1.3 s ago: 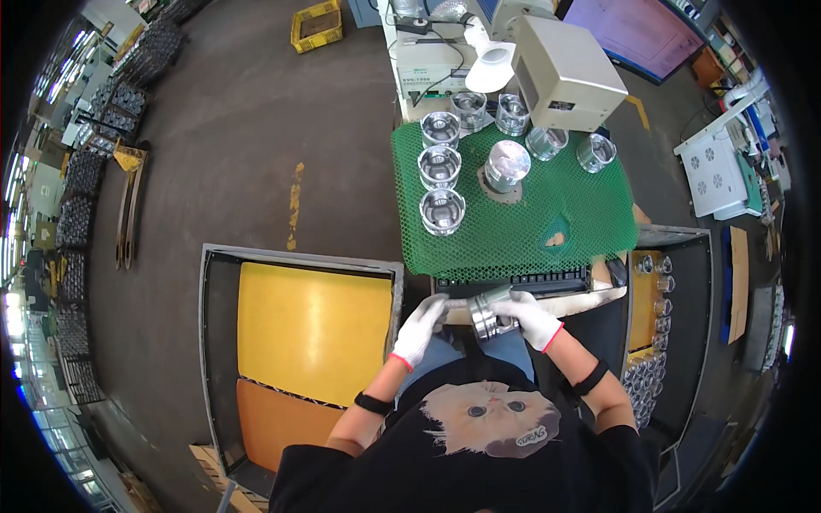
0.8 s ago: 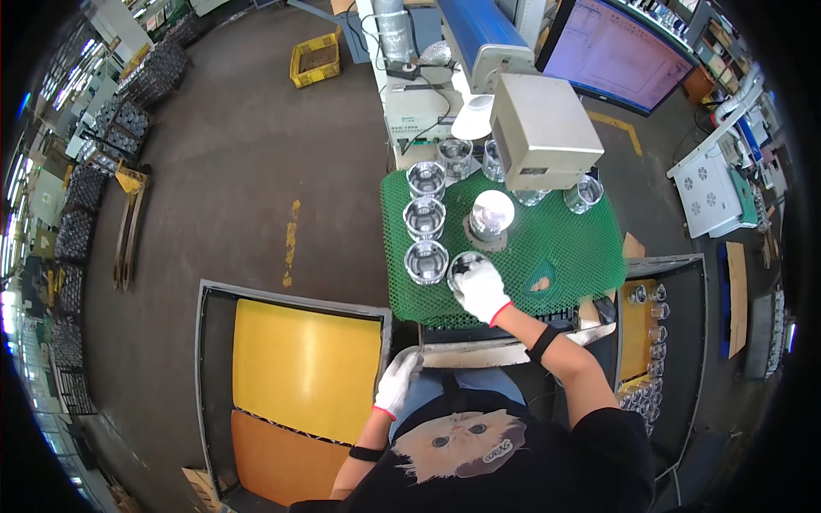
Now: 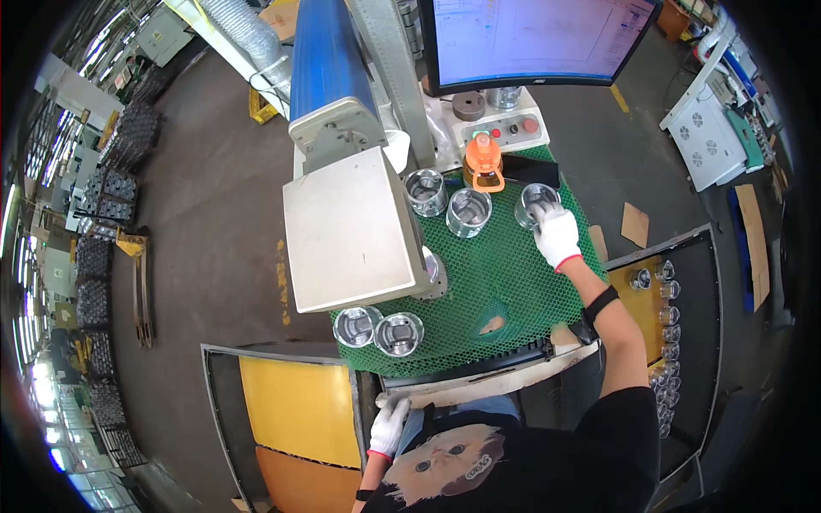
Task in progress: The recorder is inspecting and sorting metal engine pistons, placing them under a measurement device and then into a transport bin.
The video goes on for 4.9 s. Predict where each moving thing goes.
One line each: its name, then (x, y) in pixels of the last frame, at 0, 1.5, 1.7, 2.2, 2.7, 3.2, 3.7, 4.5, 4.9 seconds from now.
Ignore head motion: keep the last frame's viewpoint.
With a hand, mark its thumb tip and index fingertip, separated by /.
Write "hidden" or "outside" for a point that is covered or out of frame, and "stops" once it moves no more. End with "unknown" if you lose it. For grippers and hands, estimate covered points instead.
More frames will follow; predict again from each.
metal piston: (538, 206) (328, 436) (360, 428) (429, 394) (392, 402) (383, 400) (355, 433) (455, 385) (476, 374)
left hand: (404, 402)/(406, 395) (305, 429)/(326, 407) (336, 429)/(361, 403) (423, 396)/(431, 377) (380, 394)/(397, 380) (312, 407)/(330, 389) (340, 402)/(375, 398) (332, 383)/(352, 375) (406, 303)/(381, 269)
right hand: (539, 222)/(538, 205) (371, 415)/(370, 409) (402, 385)/(396, 392) (449, 366)/(441, 367) (409, 413)/(417, 370) (408, 364)/(389, 363) (358, 439)/(358, 394) (466, 364)/(455, 353) (490, 355)/(480, 348)

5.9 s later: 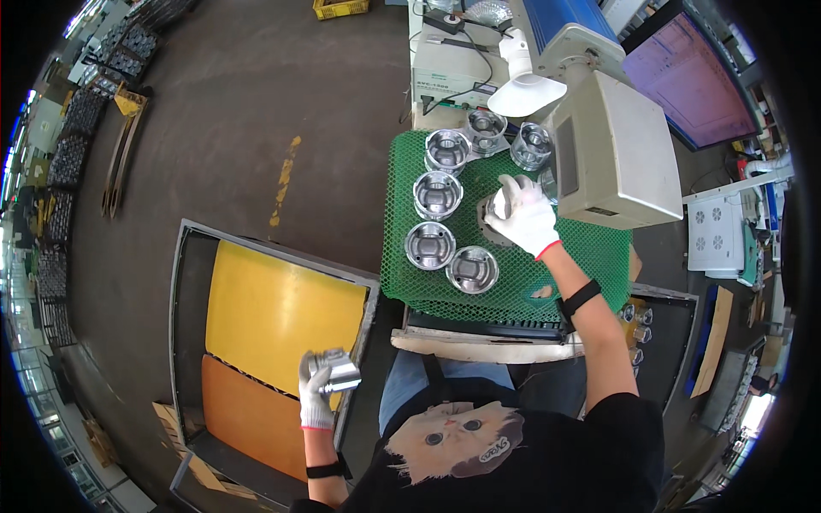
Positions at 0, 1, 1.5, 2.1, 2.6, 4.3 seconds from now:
metal piston: (472, 271) (472, 271) (472, 271) (472, 271) (477, 272) (475, 448)
metal piston: (335, 372) (469, 376) (453, 366) (430, 300) (418, 291) (436, 438)
metal piston: (430, 245) (430, 245) (430, 245) (430, 245) (433, 245) (458, 433)
pair of metal pistons: (443, 173) (443, 173) (443, 173) (443, 173) (443, 173) outside
left hand: (328, 371)/(312, 352) (465, 371)/(455, 325) (415, 334)/(441, 330) (404, 297)/(429, 299) (398, 285)/(400, 309) outside
right hand: (493, 212)/(505, 181) (499, 340)/(468, 341) (474, 341)/(457, 340) (423, 320)/(427, 298) (430, 283)/(440, 256) (462, 437)/(448, 436)

